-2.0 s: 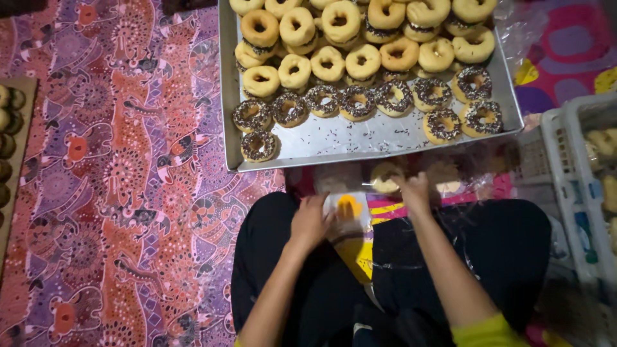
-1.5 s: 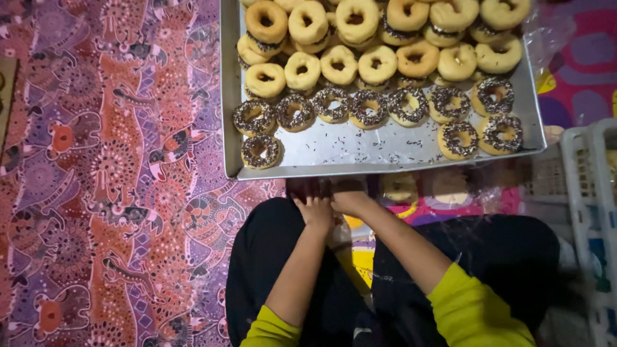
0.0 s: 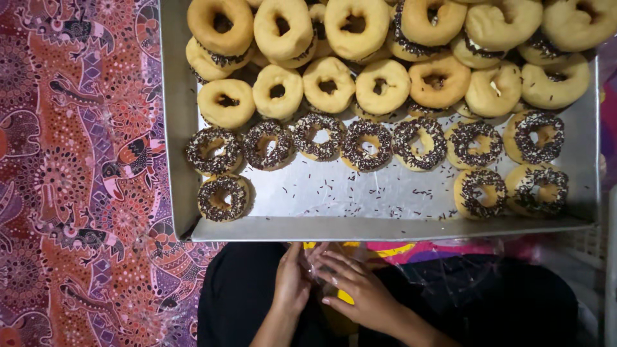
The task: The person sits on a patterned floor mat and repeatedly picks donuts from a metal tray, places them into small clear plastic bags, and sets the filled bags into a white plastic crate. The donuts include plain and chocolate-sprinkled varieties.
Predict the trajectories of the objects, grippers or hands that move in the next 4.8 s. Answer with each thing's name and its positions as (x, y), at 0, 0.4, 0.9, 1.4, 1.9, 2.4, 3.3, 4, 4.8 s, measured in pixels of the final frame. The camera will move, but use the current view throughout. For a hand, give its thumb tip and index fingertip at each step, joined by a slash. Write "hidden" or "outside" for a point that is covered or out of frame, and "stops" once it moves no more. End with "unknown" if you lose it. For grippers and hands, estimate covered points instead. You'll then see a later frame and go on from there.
chocolate-sprinkled donut: (419, 144) (419, 144) (419, 144) (419, 144) (397, 268) (363, 321) outside outside (324, 285)
clear plastic bag with yellow logo: (323, 268) (323, 265) (322, 262) (329, 253) (316, 273) outside outside outside (326, 325)
left hand: (297, 241)/(313, 236) (298, 238)/(314, 234) (296, 236)/(311, 232) (294, 229)/(308, 223) (287, 246)/(313, 231) (342, 311)/(347, 279) (362, 346)/(371, 346) outside (302, 304)/(304, 288)
right hand: (325, 303)/(315, 273) (326, 297)/(318, 269) (325, 299)/(320, 274) (425, 179)/(453, 118) (401, 302)/(451, 239) outside/(414, 317) outside outside (341, 289)/(338, 275)

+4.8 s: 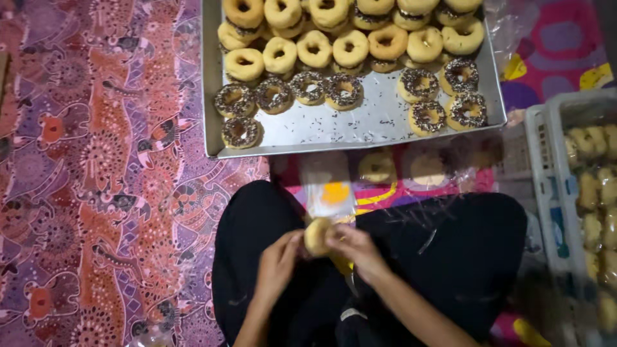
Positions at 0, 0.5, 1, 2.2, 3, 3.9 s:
chocolate-sprinkled donut: (319, 237) (373, 198) outside hidden hidden hidden
chocolate-sprinkled donut: (343, 92) (343, 92) (343, 92) (343, 92) (343, 92) (349, 192)
clear plastic bag with yellow logo: (319, 237) (373, 197) outside hidden hidden hidden
clear plastic bag with yellow logo: (332, 196) (332, 196) (332, 196) (332, 196) (319, 210) (297, 185)
left hand: (300, 243)/(302, 236) (359, 192)/(355, 189) (292, 227)/(297, 215) (304, 219)/(304, 208) (313, 196)/(297, 175) (280, 185)/(301, 180)
right hand: (333, 243)/(331, 236) (373, 201)/(376, 196) (611, 313)/outside (541, 240)/(541, 233) (314, 190)/(314, 185) (339, 207)/(379, 130)

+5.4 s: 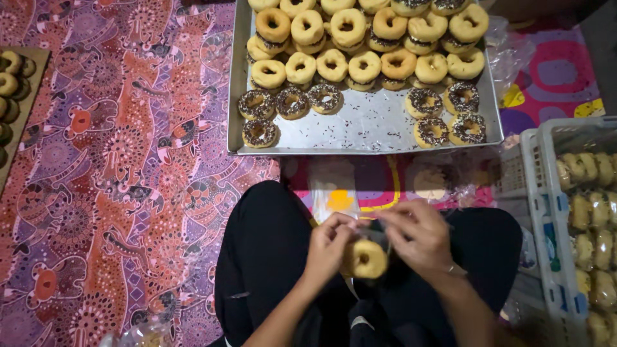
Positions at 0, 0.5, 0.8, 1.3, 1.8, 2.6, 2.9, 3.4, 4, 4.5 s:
chocolate-sprinkled donut: (364, 259) (351, 292) (352, 281) (354, 264) (267, 234) (370, 200) (397, 191) stops
chocolate-sprinkled donut: (325, 99) (325, 99) (325, 99) (325, 99) (325, 99) (325, 99) (325, 99) (325, 99) (327, 101) (354, 222)
clear plastic bag with yellow logo: (364, 251) (344, 291) (345, 283) (346, 270) (262, 237) (371, 200) (397, 191) stops
clear plastic bag with yellow logo: (336, 200) (336, 200) (336, 200) (336, 200) (336, 200) (336, 200) (343, 213) (323, 198) (322, 199) (335, 212)
left hand: (353, 226)/(359, 225) (346, 260)/(351, 257) (351, 268)/(355, 260) (319, 254)/(337, 243) (248, 259)/(249, 258) (328, 215)/(316, 191) (330, 213)/(325, 190) (295, 188)/(311, 187) (297, 177)/(311, 180) (308, 197)/(324, 195)
right hand: (384, 226)/(380, 213) (393, 232)/(388, 217) (375, 242)/(375, 236) (351, 272)/(346, 258) (292, 241)/(291, 239) (359, 192)/(367, 192) (328, 194)/(327, 183) (323, 235)/(317, 219) (317, 113)/(335, 72) (354, 239)/(397, 190)

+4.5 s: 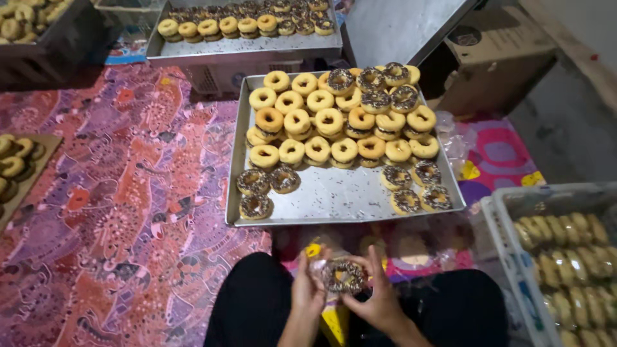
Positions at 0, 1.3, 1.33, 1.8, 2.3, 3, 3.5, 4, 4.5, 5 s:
chocolate-sprinkled donut: (343, 277) (363, 315) (362, 315) outside (324, 317) (341, 259) (381, 236) stops
chocolate-sprinkled donut: (396, 176) (396, 176) (396, 176) (396, 176) (396, 176) (396, 176) (396, 176) (396, 176) (403, 175) (371, 245)
clear plastic bag with yellow logo: (326, 264) (364, 309) (362, 308) outside (323, 313) (340, 258) (381, 236) stops
clear plastic bag with yellow logo: hidden (337, 272) (337, 272) (337, 272) (337, 272) (341, 278) (343, 280) (324, 258) (323, 246) (326, 233)
left hand: (301, 253)/(315, 250) (352, 291)/(357, 283) (347, 290)/(356, 287) (356, 341)/(359, 341) (296, 293)/(307, 292) (307, 288)/(299, 270) (328, 277)/(318, 247) (305, 246)/(312, 247) (298, 238)/(315, 233) (303, 232)/(325, 224)
right hand: (346, 288)/(377, 239) (385, 288)/(382, 281) (385, 291)/(381, 282) (400, 296)/(388, 257) (330, 289)/(323, 290) (352, 262)/(357, 255) (324, 256)/(325, 245) (330, 296)/(330, 254) (397, 187)/(415, 152) (369, 261)/(400, 209)

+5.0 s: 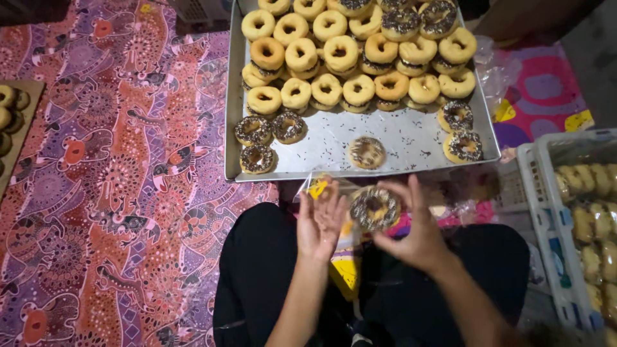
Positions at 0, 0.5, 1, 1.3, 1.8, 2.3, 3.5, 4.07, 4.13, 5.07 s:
chocolate-sprinkled donut: (375, 208) (351, 200) (355, 254) (368, 285) (351, 285) (335, 284) (381, 194) (390, 211) (401, 221) hidden
clear plastic bag with yellow logo: (326, 196) (353, 205) (355, 254) (367, 282) (350, 284) (334, 285) (382, 194) (392, 211) (403, 221) hidden
left hand: (300, 196)/(325, 187) (343, 207)/(344, 199) (356, 255)/(333, 222) (354, 264)/(361, 260) (355, 313)/(362, 304) (309, 262)/(317, 258) (366, 201)/(365, 198) (358, 221)/(360, 210) (346, 224)/(350, 216) (300, 222)/(301, 211)
right hand: (373, 229)/(410, 173) (366, 229)/(403, 189) (366, 238)/(361, 233) (371, 266)/(363, 250) (377, 289)/(363, 246) (332, 270)/(328, 261) (391, 193)/(395, 194) (402, 219)/(399, 198) (416, 231)/(416, 200) unknown

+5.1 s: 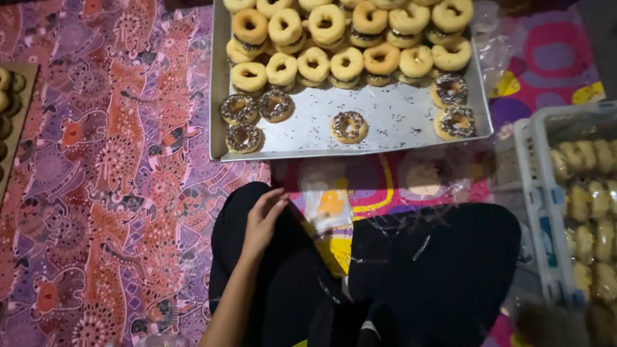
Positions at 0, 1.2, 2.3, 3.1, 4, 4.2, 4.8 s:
chocolate-sprinkled donut: (349, 126) (349, 126) (349, 126) (355, 188) (349, 214) (353, 228) hidden
clear plastic bag with yellow logo: (328, 204) (315, 194) (310, 209) (297, 164) (341, 218) (345, 225) (360, 254)
left hand: (284, 201)/(285, 190) (313, 189)/(311, 176) (298, 202)/(301, 198) (272, 172)/(295, 158) (328, 209)/(315, 190) (330, 209)/(342, 209) (340, 257)/(349, 249)

